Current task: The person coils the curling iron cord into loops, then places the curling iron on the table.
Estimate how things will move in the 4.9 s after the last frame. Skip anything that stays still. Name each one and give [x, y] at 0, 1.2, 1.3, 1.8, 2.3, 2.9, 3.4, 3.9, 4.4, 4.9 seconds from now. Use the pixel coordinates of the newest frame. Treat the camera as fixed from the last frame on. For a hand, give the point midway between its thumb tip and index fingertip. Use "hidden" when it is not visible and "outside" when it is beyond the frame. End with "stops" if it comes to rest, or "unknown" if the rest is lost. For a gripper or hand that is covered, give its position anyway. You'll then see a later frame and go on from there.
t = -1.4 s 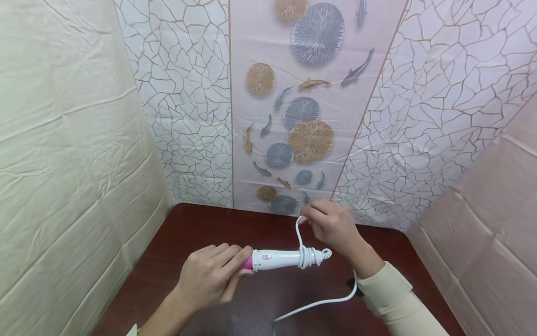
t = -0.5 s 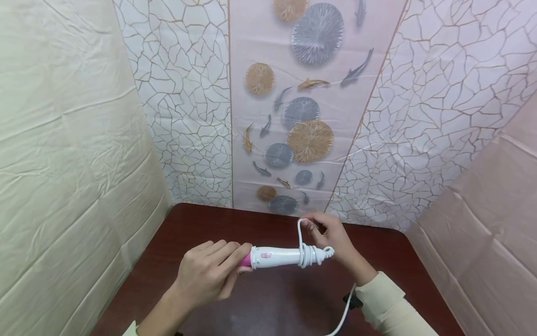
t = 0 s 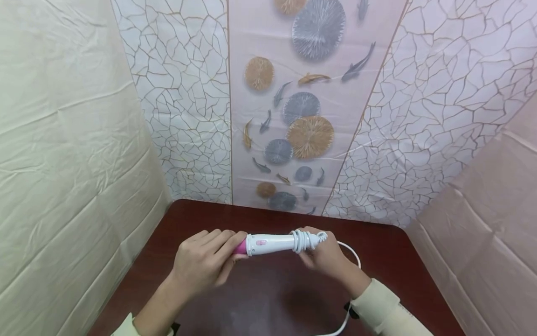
white and pink curling iron with cord: [263, 245] [256, 234] [256, 235] [260, 242] [263, 249] [264, 251] [266, 251] [265, 247] [262, 244] [258, 239]
right hand: [298, 242] [297, 264] [301, 258] [304, 229] [307, 213] [309, 212] [303, 219] [298, 234] [302, 241] [296, 251]

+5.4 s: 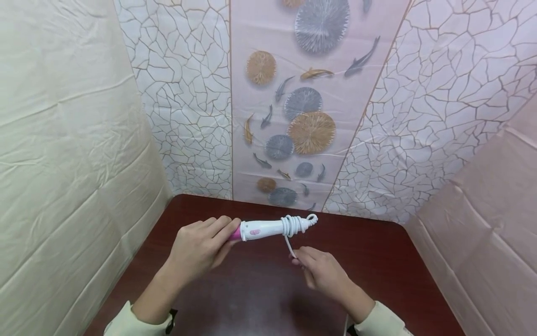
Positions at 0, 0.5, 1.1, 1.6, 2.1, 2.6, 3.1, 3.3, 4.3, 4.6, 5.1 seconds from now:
white and pink curling iron with cord: [256, 230] [258, 231] [264, 240] [266, 245] [266, 246] [269, 247] [267, 247] [265, 242] [262, 236] [261, 238] [267, 250]
left hand: [244, 227] [246, 229] [252, 238] [255, 242] [255, 244] [258, 245] [256, 243] [254, 239] [250, 235] [250, 236] [256, 248]
right hand: [301, 256] [298, 268] [310, 225] [307, 212] [303, 215] [300, 218] [299, 231] [301, 240] [298, 271] [302, 260] [307, 229]

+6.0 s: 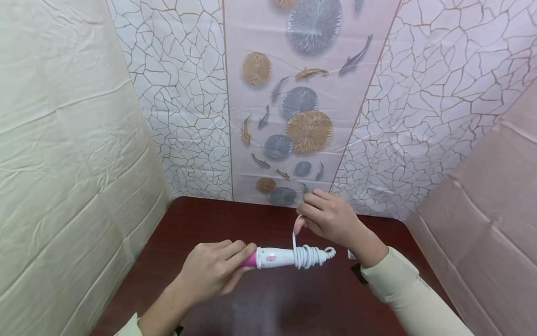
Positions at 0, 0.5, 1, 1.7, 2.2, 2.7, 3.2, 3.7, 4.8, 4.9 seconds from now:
white and pink curling iron with cord: [271, 258] [273, 261] [274, 257] [261, 237] [260, 234] [265, 245] [266, 252] [268, 255] [273, 252] [270, 249]
left hand: [260, 255] [263, 258] [261, 253] [248, 236] [247, 237] [254, 245] [256, 252] [257, 255] [260, 250] [257, 247]
right hand: [307, 210] [309, 200] [304, 210] [289, 256] [292, 263] [297, 230] [296, 216] [307, 198] [305, 211] [303, 217]

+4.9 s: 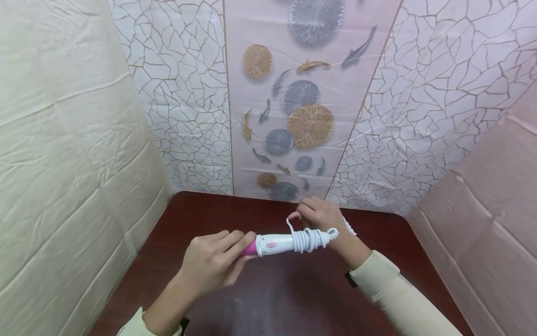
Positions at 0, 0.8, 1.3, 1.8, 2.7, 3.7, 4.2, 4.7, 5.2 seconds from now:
white and pink curling iron with cord: [271, 245] [261, 230] [262, 234] [269, 248] [273, 253] [270, 235] [273, 237] stops
left hand: [258, 242] [249, 232] [251, 236] [258, 247] [261, 251] [261, 233] [264, 235] [268, 239] [266, 240]
right hand: [304, 212] [294, 256] [310, 234] [303, 210] [308, 201] [295, 250] [301, 252] [308, 229] [301, 218]

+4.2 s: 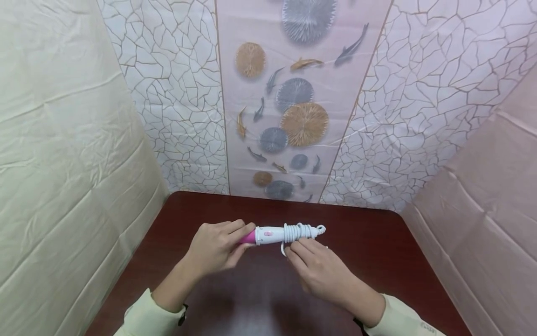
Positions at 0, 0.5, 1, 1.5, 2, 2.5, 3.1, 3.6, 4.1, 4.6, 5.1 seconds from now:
white and pink curling iron with cord: [268, 235] [272, 236] [270, 238] [271, 243] [276, 250] [274, 246] [267, 233] [268, 232] [266, 237] [270, 248] [273, 258]
left hand: [259, 234] [263, 237] [261, 238] [262, 241] [265, 247] [264, 242] [259, 236] [260, 236] [260, 240] [263, 249] [267, 259]
right hand: [296, 250] [302, 227] [295, 216] [294, 221] [293, 228] [290, 233] [288, 240] [290, 241] [286, 245] [283, 248] [285, 262]

